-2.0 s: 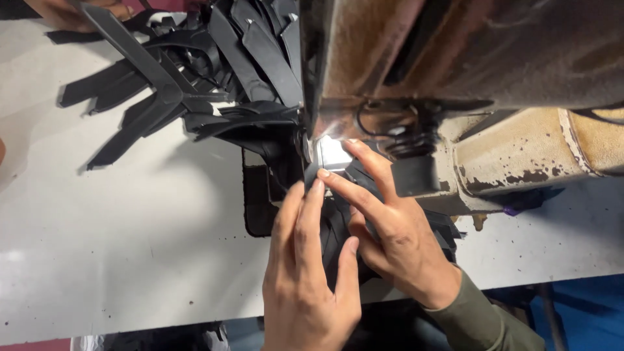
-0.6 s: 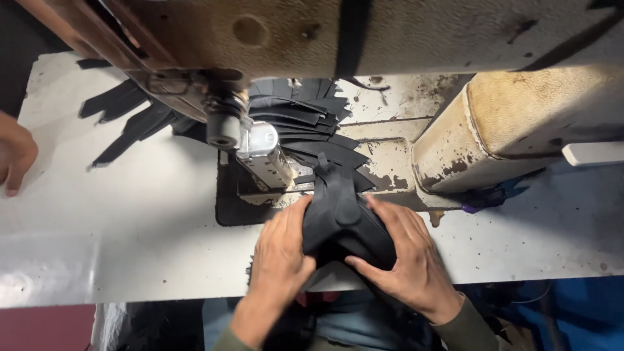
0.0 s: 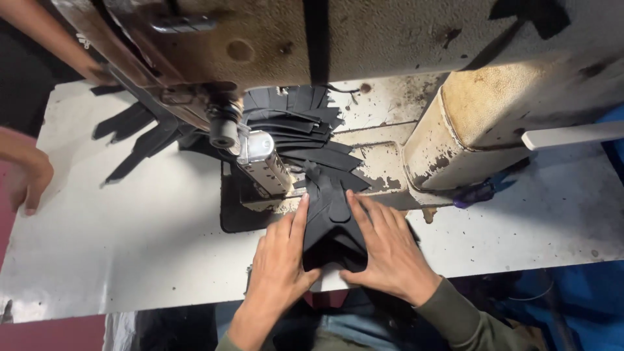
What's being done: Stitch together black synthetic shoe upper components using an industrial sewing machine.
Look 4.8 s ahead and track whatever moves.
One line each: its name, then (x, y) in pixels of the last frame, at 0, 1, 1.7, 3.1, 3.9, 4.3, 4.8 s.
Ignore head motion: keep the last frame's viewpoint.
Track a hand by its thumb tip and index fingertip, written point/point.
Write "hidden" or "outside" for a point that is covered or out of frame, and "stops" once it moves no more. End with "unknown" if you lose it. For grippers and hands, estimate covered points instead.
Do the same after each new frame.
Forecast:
stack of black Y-shaped shoe uppers: (334, 216) (291, 201) stops
black Y-shaped shoe upper: (337, 213) (224, 246) (190, 224) (197, 158) (193, 148) (182, 153) (190, 151)
left hand: (314, 275)/(305, 196) (227, 211)/(233, 181) (198, 178)/(195, 152) (192, 158)/(203, 142) (197, 159)/(206, 148) (189, 164)/(190, 149) (192, 150)/(198, 139)
right hand: (346, 280)/(351, 191) (254, 269)/(250, 229) (221, 250)/(217, 210) (217, 200)/(217, 153) (225, 168)/(210, 133) (214, 193)/(211, 157) (211, 190)/(211, 147)

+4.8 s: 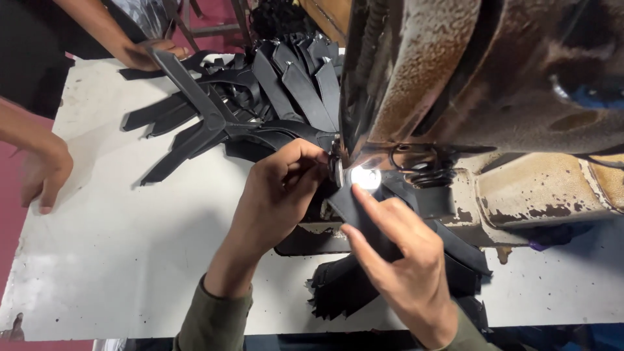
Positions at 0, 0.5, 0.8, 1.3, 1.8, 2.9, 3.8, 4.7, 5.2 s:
stack of black Y-shaped shoe uppers: (434, 242) (434, 242) (434, 242) (434, 242) (417, 252) (424, 242) stops
black Y-shaped shoe upper: (338, 190) (324, 172) (326, 166) (318, 158) (309, 148) (309, 148) hidden hidden hidden
black Y-shaped shoe upper: hidden hidden hidden hidden (423, 235) (348, 267) (338, 220) (343, 190) (338, 195)
left hand: (317, 181)/(329, 170) (322, 197)/(327, 187) (337, 211)/(333, 179) (357, 247)/(338, 207) (364, 254)/(347, 222) (339, 218)/(333, 189) (325, 224)/(324, 200) (322, 184)/(335, 170) (323, 191)/(320, 167)
right hand: (346, 232)/(354, 184) (369, 197)/(367, 173) (375, 228)/(355, 192) (382, 248)/(348, 198) (416, 267)/(425, 218) (356, 307)/(361, 252) (355, 271)/(363, 218) (355, 228)/(362, 179) (357, 234)/(361, 195)

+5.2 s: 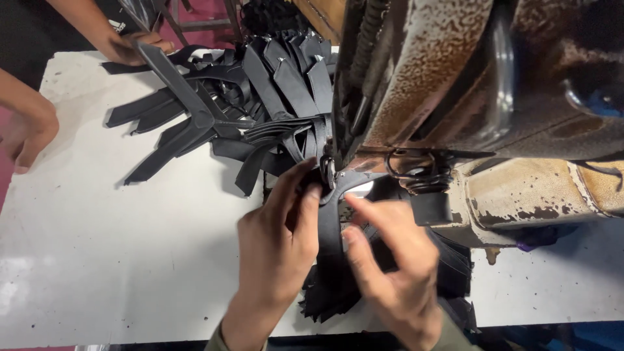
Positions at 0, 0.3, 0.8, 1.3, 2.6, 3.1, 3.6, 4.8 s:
stack of black Y-shaped shoe uppers: (400, 244) (400, 244) (400, 244) (400, 244) (400, 244) (407, 237) (398, 246) (420, 244)
black Y-shaped shoe upper: (329, 195) (327, 195) (328, 193) (323, 178) (313, 150) (310, 139) (310, 139) hidden
black Y-shaped shoe upper: hidden hidden hidden hidden hidden (407, 234) (404, 246) (327, 250)
left hand: (314, 190)/(311, 165) (295, 177)/(290, 184) (311, 184)/(324, 170) (310, 193)/(319, 191) (370, 259)/(355, 217) unknown
right hand: (348, 235)/(352, 195) (343, 248)/(340, 201) (336, 243)/(347, 193) (361, 216)/(355, 174) (382, 245)/(352, 200) (414, 255)/(422, 214) (400, 291)/(418, 250) (346, 293)/(348, 241)

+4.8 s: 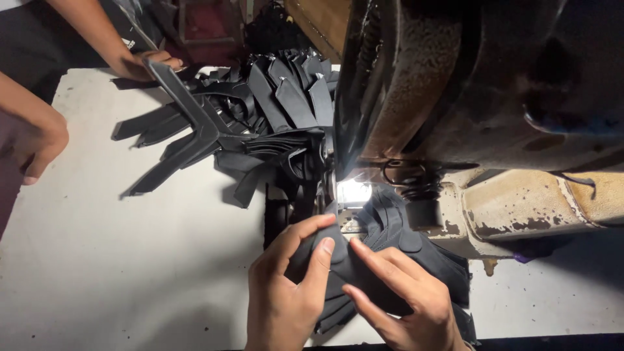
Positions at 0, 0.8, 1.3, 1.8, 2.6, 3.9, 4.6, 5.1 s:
stack of black Y-shaped shoe uppers: (411, 249) (411, 249) (411, 249) (411, 249) (411, 249) (411, 249) (427, 238) (430, 244)
black Y-shaped shoe upper: (331, 252) (336, 199) (335, 190) (328, 201) (332, 187) (313, 156) (316, 147) (316, 147)
black Y-shaped shoe upper: hidden hidden hidden hidden hidden hidden (428, 230) (437, 240)
left hand: (328, 247)/(328, 221) (319, 186)/(326, 170) (311, 192)/(325, 179) (291, 182)/(280, 206) (314, 182)/(325, 174) (378, 264)/(349, 213) (393, 279)/(383, 222) (387, 285)/(384, 223)
right hand: (350, 294)/(352, 243) (336, 238)/(350, 192) (355, 218)/(357, 176) (340, 248)/(340, 204) (347, 224)/(352, 180) (375, 240)/(345, 197) (447, 275)/(445, 229) (440, 286)/(449, 209)

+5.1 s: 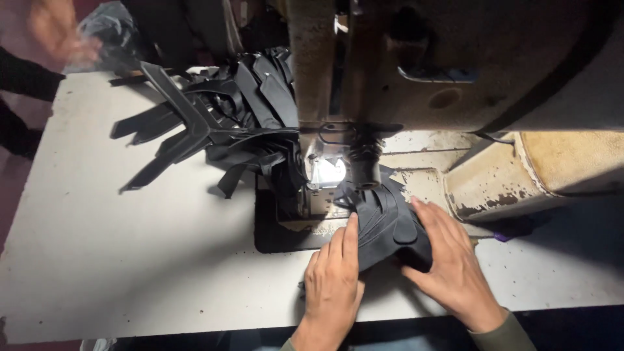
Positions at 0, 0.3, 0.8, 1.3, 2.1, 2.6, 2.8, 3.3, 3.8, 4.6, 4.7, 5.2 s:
stack of black Y-shaped shoe uppers: (395, 234) (377, 237) (341, 217) stops
black Y-shaped shoe upper: (404, 230) (388, 232) (340, 287) (305, 267) (293, 205) (297, 184) (297, 180) (291, 179) (287, 181) (294, 172) (293, 168) (279, 156)
left hand: (358, 275)/(352, 215) (373, 259)/(356, 230) (339, 247)/(349, 234) (296, 215)/(293, 176) (280, 204)/(279, 183) (271, 171)/(286, 148) (267, 172)/(285, 155) (278, 191)/(277, 179) (268, 160)/(274, 143) (272, 163)/(283, 159) (272, 166)/(285, 163) (282, 189)/(283, 173)
right hand: (409, 275)/(414, 201) (403, 263)/(408, 226) (353, 314)/(356, 269) (310, 299)/(318, 254) (305, 247)/(313, 199) (293, 216)/(307, 173) (299, 209)/(307, 167) (302, 218)/(305, 181) (305, 224)/(299, 187) (308, 207)/(307, 163) (311, 200)/(307, 160) (324, 183)/(325, 161)

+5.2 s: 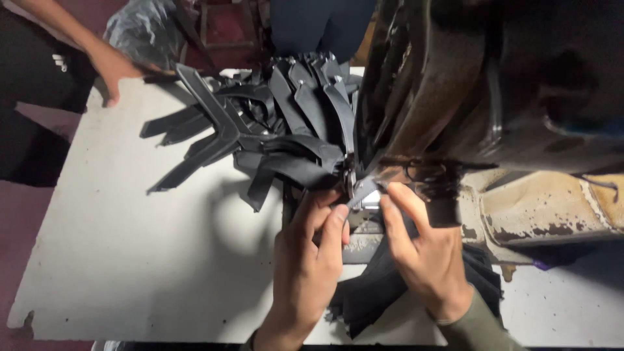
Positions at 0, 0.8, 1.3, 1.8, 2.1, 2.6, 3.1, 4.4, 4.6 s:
stack of black Y-shaped shoe uppers: (400, 263) (400, 263) (400, 263) (400, 263) (400, 263) (429, 269) (436, 262) stops
black Y-shaped shoe upper: (336, 175) (342, 190) (336, 188) (338, 174) (335, 158) (331, 158) (331, 158) hidden hidden
black Y-shaped shoe upper: hidden hidden hidden hidden hidden (434, 261) (390, 313) (345, 228) (349, 217)
left hand: (342, 213)/(343, 195) (352, 221)/(351, 196) (354, 226)/(346, 195) (353, 216)/(347, 193) (382, 282)/(369, 231) (391, 277)/(368, 222) (384, 287)/(388, 265) (334, 229)/(333, 204) (334, 210)/(335, 186)
right hand: (384, 208)/(388, 186) (388, 255)/(380, 207) (380, 256)/(364, 209) (399, 261)/(362, 206) (397, 264)/(363, 209) (413, 289)/(430, 225) (401, 338)/(408, 293) (354, 273)/(367, 225) (348, 258)/(364, 213)

